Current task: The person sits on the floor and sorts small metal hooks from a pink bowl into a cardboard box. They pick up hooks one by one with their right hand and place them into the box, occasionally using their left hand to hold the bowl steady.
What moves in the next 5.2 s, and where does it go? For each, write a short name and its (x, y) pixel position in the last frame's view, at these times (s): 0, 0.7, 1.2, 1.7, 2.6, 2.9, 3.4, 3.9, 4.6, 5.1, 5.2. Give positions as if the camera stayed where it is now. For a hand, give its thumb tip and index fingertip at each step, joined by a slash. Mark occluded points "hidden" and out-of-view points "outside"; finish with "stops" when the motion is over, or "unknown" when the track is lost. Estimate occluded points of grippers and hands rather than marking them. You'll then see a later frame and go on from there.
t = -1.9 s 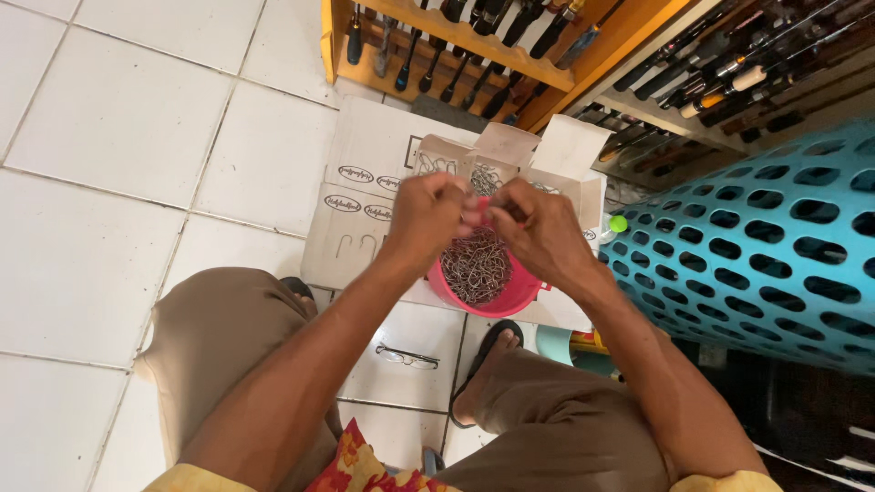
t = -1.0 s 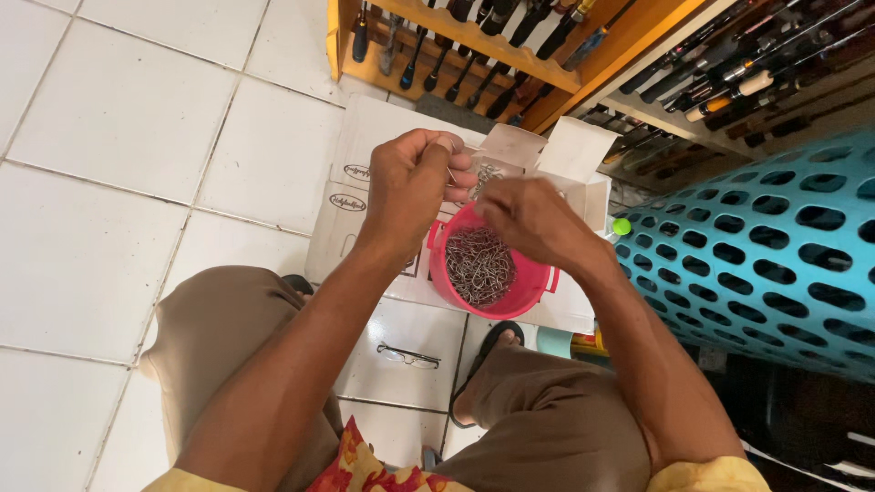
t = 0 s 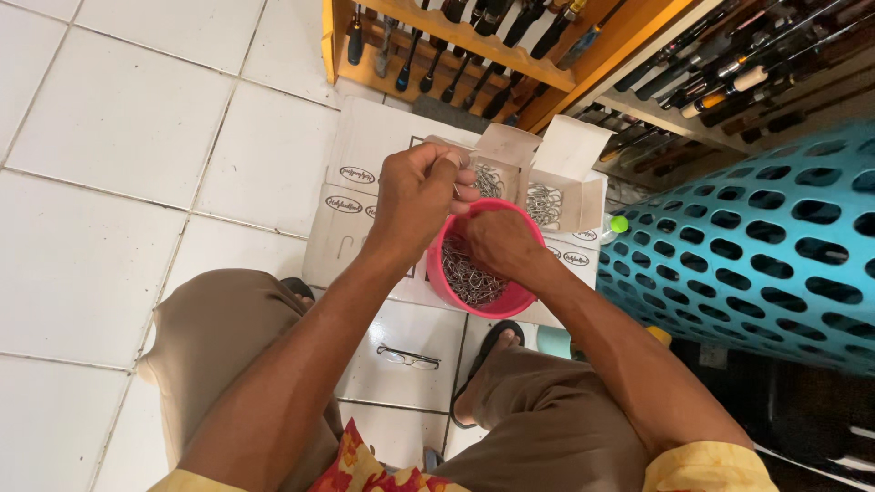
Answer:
small bunch of metal fish hooks: (458, 180) (471, 207) (474, 210) (466, 202) (464, 199) (441, 168) (442, 166) (452, 173) (456, 179) (463, 186) (461, 186)
metal fish hook: hidden (496, 231) (493, 207) (484, 196) (473, 196) (485, 162) (474, 157) hidden hidden hidden hidden
left hand: (452, 160)/(472, 166) (468, 192)/(480, 196) (475, 191)/(490, 197) (463, 178)/(478, 181) (463, 182)/(478, 180) (434, 144)/(454, 145) (436, 142)/(457, 142) (444, 150)/(463, 151) (451, 157)/(472, 161) (457, 164)/(475, 169) (455, 164)/(474, 167)
right hand: (471, 239)/(475, 242) (509, 228)/(494, 225) (507, 220)/(499, 206) (491, 205)/(492, 191) (480, 197)/(478, 199) (496, 176)/(494, 176) (489, 166)/(480, 165) (476, 246)/(478, 251) (487, 245)/(481, 238) (488, 236)/(484, 232) (490, 230)/(486, 227)

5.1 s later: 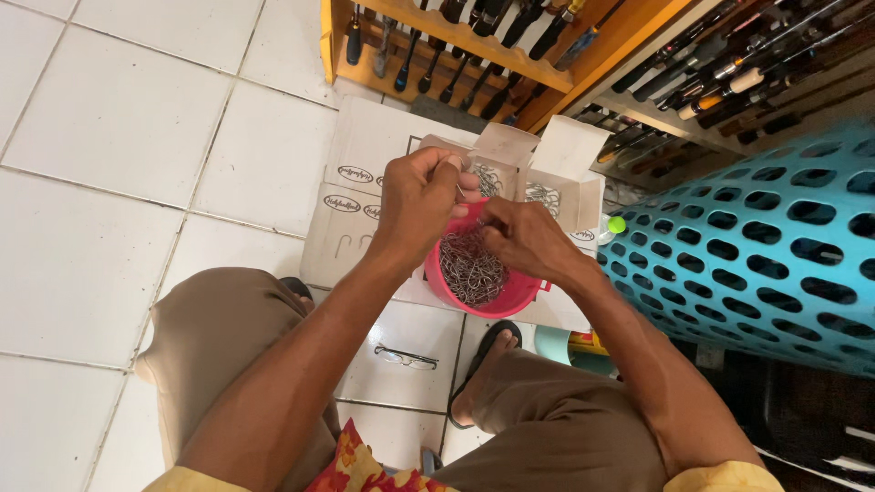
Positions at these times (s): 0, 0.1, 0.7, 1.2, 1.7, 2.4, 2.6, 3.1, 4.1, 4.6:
small bunch of metal fish hooks: (459, 186) (458, 186) (460, 189) (469, 202) (480, 226) (459, 191) (443, 170) (444, 163) (456, 177) (463, 185)
metal fish hook: (477, 230) (476, 228) (483, 238) (482, 228) (488, 222) (500, 188) (490, 170) (466, 153) hidden hidden
left hand: (453, 163)/(472, 168) (452, 164)/(471, 167) (456, 166)/(475, 169) (464, 188)/(478, 194) (478, 212)/(491, 217) (452, 175)/(466, 173) (432, 152)/(452, 151) (434, 148)/(456, 149) (449, 162)/(470, 162) (454, 171)/(472, 168)
right hand: (485, 236)/(481, 231) (487, 229)/(482, 226) (491, 241)/(482, 233) (505, 226)/(488, 231) (504, 221)/(487, 217) (512, 208)/(503, 187) (507, 184)/(499, 171) (483, 157)/(474, 155) (491, 237)/(492, 245) (508, 237)/(493, 243)

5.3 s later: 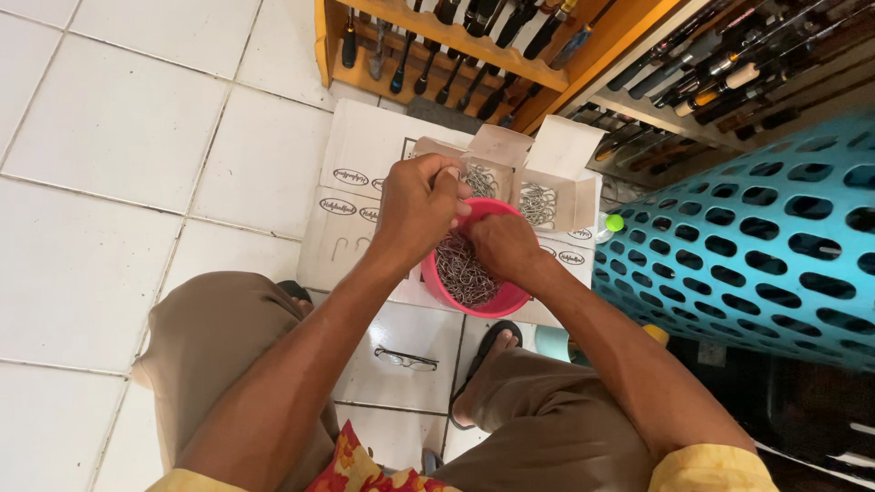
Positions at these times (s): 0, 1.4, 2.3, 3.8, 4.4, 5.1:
small bunch of metal fish hooks: (457, 189) (471, 220) (437, 160) (450, 169) (467, 210) (461, 196)
metal fish hook: hidden (475, 210) (458, 154) hidden hidden hidden
metal fish hook: hidden hidden hidden hidden (490, 212) (470, 195)
left hand: (449, 174)/(466, 173) (466, 211)/(480, 209) (429, 151)/(449, 151) (442, 158)/(462, 156) (463, 199)/(476, 197) (453, 176)/(469, 171)
right hand: (479, 239)/(483, 244) (485, 212)/(469, 206) (473, 163)/(462, 150) (476, 247)/(463, 250) (508, 215)/(496, 201) (479, 201)/(470, 194)

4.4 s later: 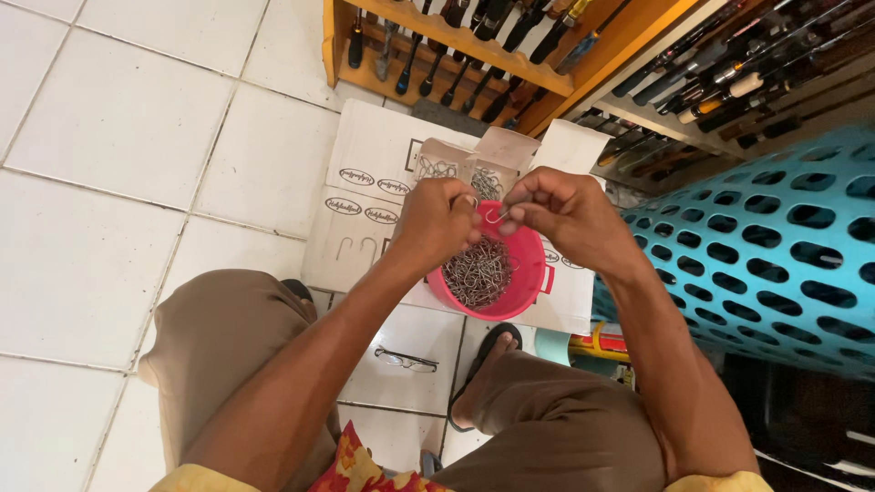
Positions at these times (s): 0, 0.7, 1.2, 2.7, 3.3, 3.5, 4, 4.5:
small bunch of metal fish hooks: (472, 212) (466, 198) (456, 192) (451, 170) (454, 173) (456, 174) (458, 177) (470, 199)
metal fish hook: (495, 215) (475, 197) (470, 194) hidden hidden hidden hidden hidden
left hand: (468, 201)/(480, 199) (459, 178)/(474, 173) (449, 176)/(466, 168) (441, 152)/(463, 149) (445, 156)/(466, 153) (447, 156)/(468, 155) (450, 162)/(469, 159) (463, 186)/(478, 185)
right hand: (513, 217)/(501, 204) (484, 203)/(475, 197) (485, 200)/(480, 197) (467, 256)/(465, 258) (476, 244)/(479, 248) (472, 243)/(479, 250) (496, 236)/(486, 245) (506, 247)/(496, 246)

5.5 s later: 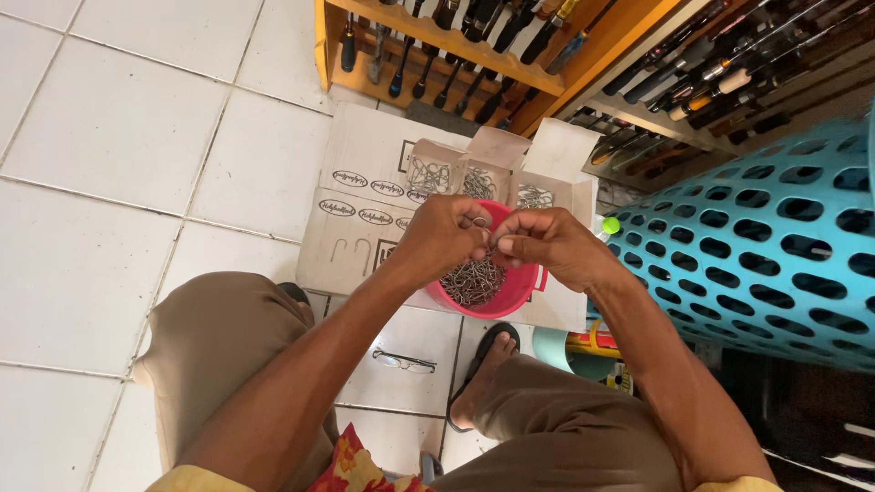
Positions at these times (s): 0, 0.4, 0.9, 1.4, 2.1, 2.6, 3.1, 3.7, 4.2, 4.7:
small bunch of metal fish hooks: (481, 235) (471, 220) (441, 184) (431, 169) (435, 173) (436, 171) (459, 198) (475, 228) (468, 227) (470, 236)
metal fish hook: (491, 247) (476, 227) (481, 193) (452, 157) hidden hidden hidden hidden hidden hidden
metal fish hook: hidden hidden hidden hidden hidden hidden (491, 244) (494, 214) (496, 213) (481, 219)
left hand: (486, 236)/(489, 223) (469, 206)/(480, 200) (437, 169)/(450, 159) (423, 152)/(442, 146) (426, 152)/(444, 146) (428, 151)/(446, 147) (454, 186)/(467, 185) (483, 219)/(484, 211) (479, 198)/(485, 209) (480, 194)/(493, 222)
right hand: (494, 247)/(488, 243) (476, 232)/(476, 228) (487, 197)/(484, 197) (461, 172)/(460, 169) (469, 251)/(470, 251) (463, 255)/(467, 253) (495, 243)/(485, 237) (502, 219)/(491, 206) (508, 213)/(494, 210) (487, 218)/(479, 224)

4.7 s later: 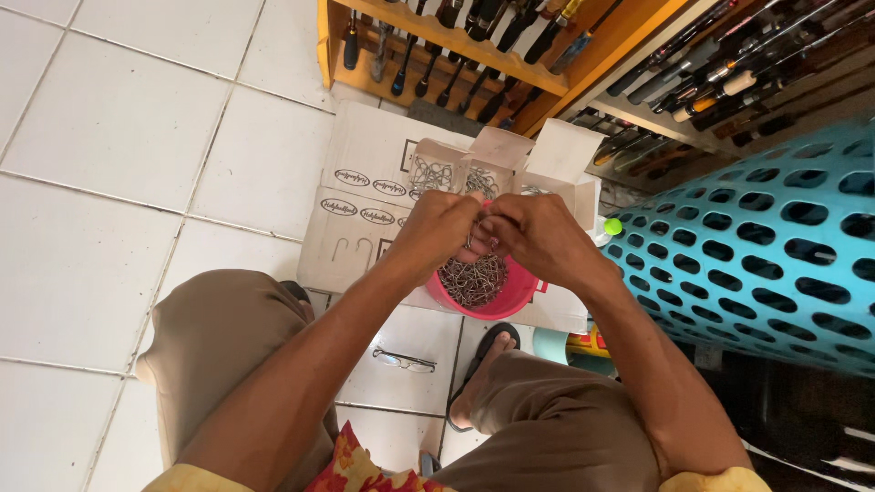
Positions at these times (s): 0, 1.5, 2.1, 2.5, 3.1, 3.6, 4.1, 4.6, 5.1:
small bunch of metal fish hooks: (472, 235) (439, 166) (443, 166) (451, 182) (481, 228) (486, 237) (483, 239) (480, 249) (477, 251)
metal fish hook: hidden hidden hidden (481, 244) (495, 246) (497, 237) (500, 240) (504, 236) (510, 245)
left hand: (482, 193)/(495, 222) (431, 149)/(451, 146) (435, 151)/(455, 150) (446, 165)/(464, 163) (480, 216)/(489, 212) (489, 229)/(492, 230) (487, 224)/(489, 237) (494, 230)/(496, 240) (491, 198)/(499, 237)
right hand: (489, 218)/(480, 223) (471, 248)/(476, 251) (462, 244)/(464, 241) (488, 248)/(483, 249) (506, 254)/(502, 250) (511, 234)/(497, 234) (519, 244)/(507, 238) (512, 242)/(501, 239) (528, 238)/(513, 235)

